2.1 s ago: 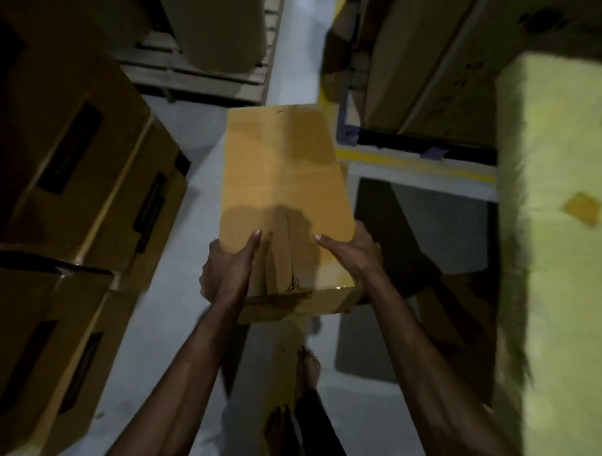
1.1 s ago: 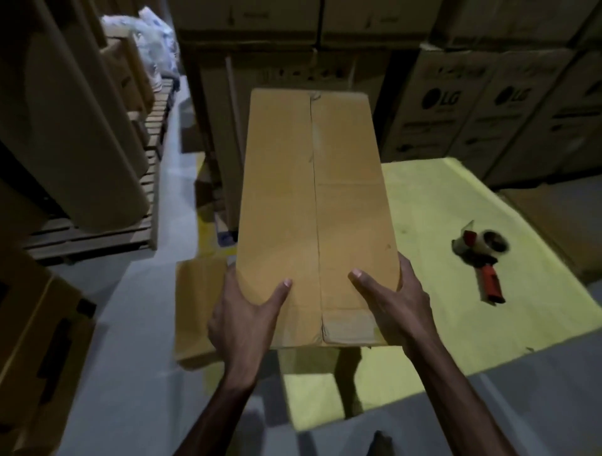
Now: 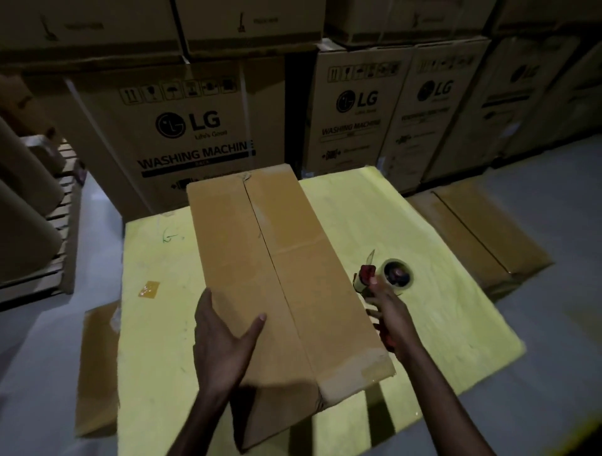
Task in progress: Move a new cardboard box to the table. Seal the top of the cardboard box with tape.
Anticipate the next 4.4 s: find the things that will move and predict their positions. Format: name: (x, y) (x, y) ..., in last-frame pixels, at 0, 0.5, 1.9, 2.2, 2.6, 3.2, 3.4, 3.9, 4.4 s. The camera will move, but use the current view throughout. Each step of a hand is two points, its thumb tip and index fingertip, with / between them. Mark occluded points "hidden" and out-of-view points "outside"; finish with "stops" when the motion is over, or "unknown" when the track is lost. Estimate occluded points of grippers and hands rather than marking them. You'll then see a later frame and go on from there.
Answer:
red tape dispenser with clear tape roll: (384, 284) (383, 286) (314, 236) (308, 226) (276, 165) (297, 199) (298, 208) (291, 212) (286, 218)
left hand: (263, 314)/(207, 291) (257, 283)/(230, 261) (264, 275)/(273, 283) (253, 239)/(260, 245) (246, 179)/(246, 181) (241, 164)/(234, 172) (244, 166)/(240, 174) (238, 168)/(232, 174) (239, 168)/(241, 167)
right hand: (368, 281)/(367, 290) (378, 303)/(384, 311) (321, 280)/(338, 252) (311, 262)/(327, 241) (280, 191)/(290, 168) (283, 218)/(292, 199) (275, 228)/(287, 209) (268, 231)/(279, 213) (267, 234)/(276, 215)

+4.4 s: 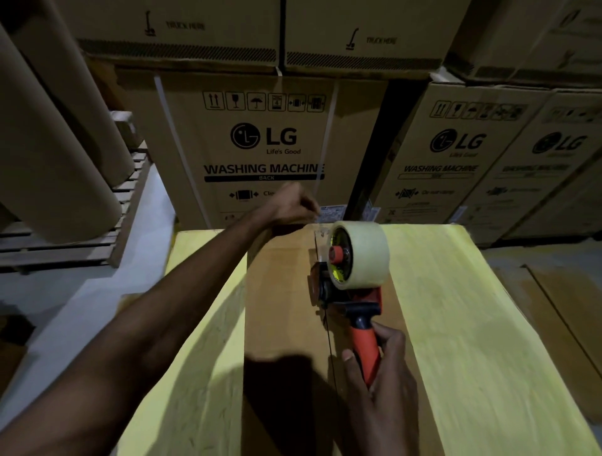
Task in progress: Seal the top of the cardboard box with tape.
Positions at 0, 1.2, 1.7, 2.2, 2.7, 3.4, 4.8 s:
red tape dispenser with clear tape roll: (353, 285) (334, 280) (346, 318) (351, 365) (353, 394) outside outside
left hand: (314, 217)/(316, 215) (314, 234)/(304, 243) (321, 224)/(308, 243) (332, 245)/(332, 218) (333, 324)/(348, 281) (335, 304)/(342, 266) outside/(361, 439)
right hand: (343, 352)/(365, 332) (338, 335)/(356, 311) (352, 370)/(368, 329) (353, 431)/(377, 391) outside/(381, 430) outside outside

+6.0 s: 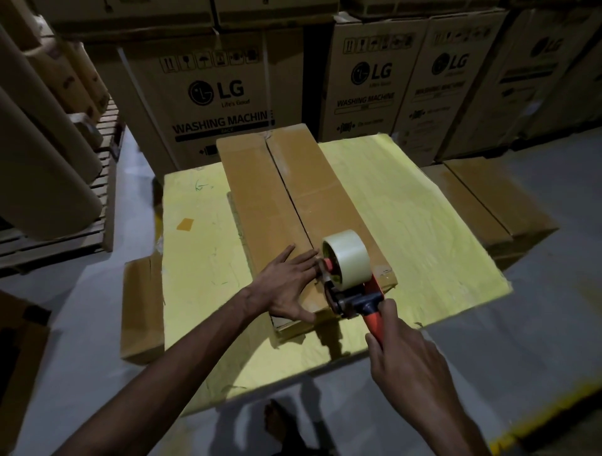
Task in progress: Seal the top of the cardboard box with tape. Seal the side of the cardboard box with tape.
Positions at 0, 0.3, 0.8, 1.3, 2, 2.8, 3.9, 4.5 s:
long brown cardboard box: (301, 221) (301, 221) (301, 221) (301, 221) (301, 221) (301, 221) (286, 181) (283, 175)
red tape dispenser with clear tape roll: (351, 280) (361, 304) (369, 324) (371, 348) (360, 335) (424, 301) (388, 206) (333, 169)
left hand: (320, 316)/(329, 259) (321, 319)/(331, 259) (333, 310)/(351, 283) (336, 309)/(353, 280) (337, 303)/(358, 278) (346, 303)/(338, 272) (298, 217)/(297, 214) (284, 166)/(297, 187)
right hand: (367, 329)/(379, 300) (372, 357)/(388, 336) (372, 379)/(384, 360) (375, 403)/(384, 389) (348, 365)/(352, 359) (413, 314)/(401, 326) (392, 219)/(375, 228) (349, 189)/(343, 194)

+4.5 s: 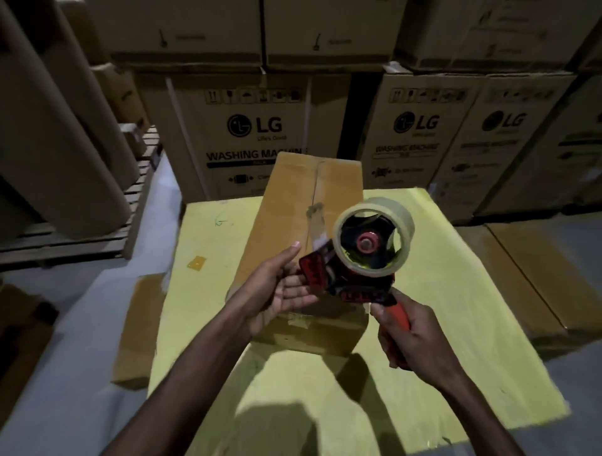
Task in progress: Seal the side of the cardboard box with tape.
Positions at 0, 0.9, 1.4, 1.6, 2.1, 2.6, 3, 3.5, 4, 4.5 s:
red tape dispenser with clear tape roll: (362, 268) (273, 286) (273, 270) (301, 276) (314, 279) (311, 282) (312, 282) (311, 283) (299, 299) (313, 307)
left hand: (304, 248)/(316, 271) (238, 297)/(245, 281) (196, 292)/(193, 270) (197, 292)/(196, 272) (216, 293)/(208, 271) (222, 302)/(215, 287) (224, 297)/(212, 293) (238, 288)/(237, 302) (235, 295)/(230, 321) (238, 302)/(231, 332)
right hand: (380, 303)/(371, 299) (303, 321)/(298, 305) (306, 296)/(294, 278) (333, 300)/(324, 286) (351, 309)/(341, 298) (346, 310)/(338, 293) (347, 311)/(344, 297) (347, 315)/(341, 300) (342, 322)/(332, 297) (359, 333)/(348, 308)

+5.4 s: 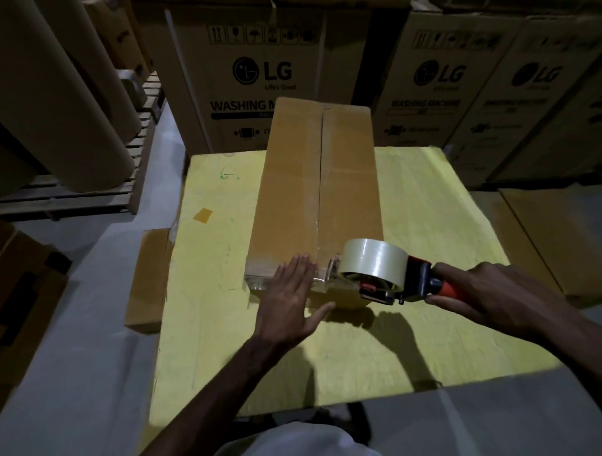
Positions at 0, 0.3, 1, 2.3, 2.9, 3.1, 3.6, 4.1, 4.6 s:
red tape dispenser with clear tape roll: (388, 275) (387, 276) (430, 282) (408, 295) (466, 300) (459, 300) (425, 296) (412, 301) (427, 327)
left hand: (330, 302)/(310, 260) (329, 295)/(327, 255) (315, 277)/(317, 246) (371, 302)/(369, 267) (372, 303)/(370, 268) (370, 302)/(371, 268) (364, 301)/(368, 266) (368, 301)/(370, 266) (369, 300)/(371, 272)
right hand: (443, 303)/(427, 271) (445, 307)/(426, 273) (475, 316)/(472, 290) (418, 317)/(419, 308) (473, 317)/(481, 330) (477, 315)/(483, 314) (454, 314)/(452, 296) (437, 330)/(437, 311) (450, 351)/(454, 337)

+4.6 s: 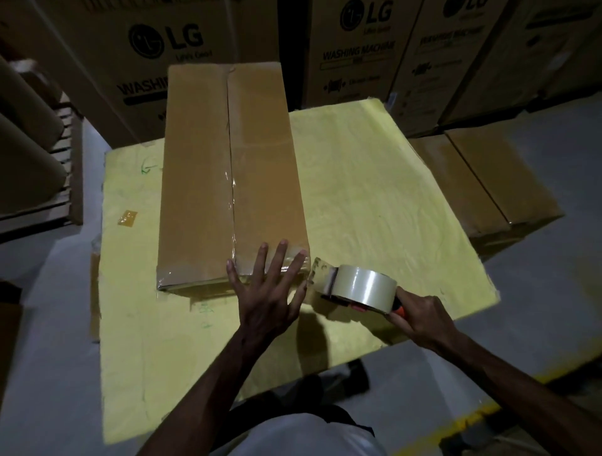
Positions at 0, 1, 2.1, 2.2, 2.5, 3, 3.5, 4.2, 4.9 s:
red tape dispenser with clear tape roll: (364, 291) (359, 267) (360, 232) (354, 216) (345, 205) (339, 206) stops
left hand: (302, 278)/(297, 249) (287, 268)/(299, 241) (299, 284)/(293, 246) (302, 287)/(295, 249) (299, 287)/(293, 246) (296, 278)/(276, 238) (150, 268)/(152, 256) (159, 287)/(159, 253) (175, 262)/(170, 244)
right hand: (388, 310)/(391, 295) (393, 282)/(391, 261) (358, 238)/(352, 253) (352, 223)/(345, 235) (340, 217)/(335, 232) (347, 227)/(354, 223) (294, 260)/(313, 238) (311, 273)/(296, 235) (296, 241)/(307, 222)

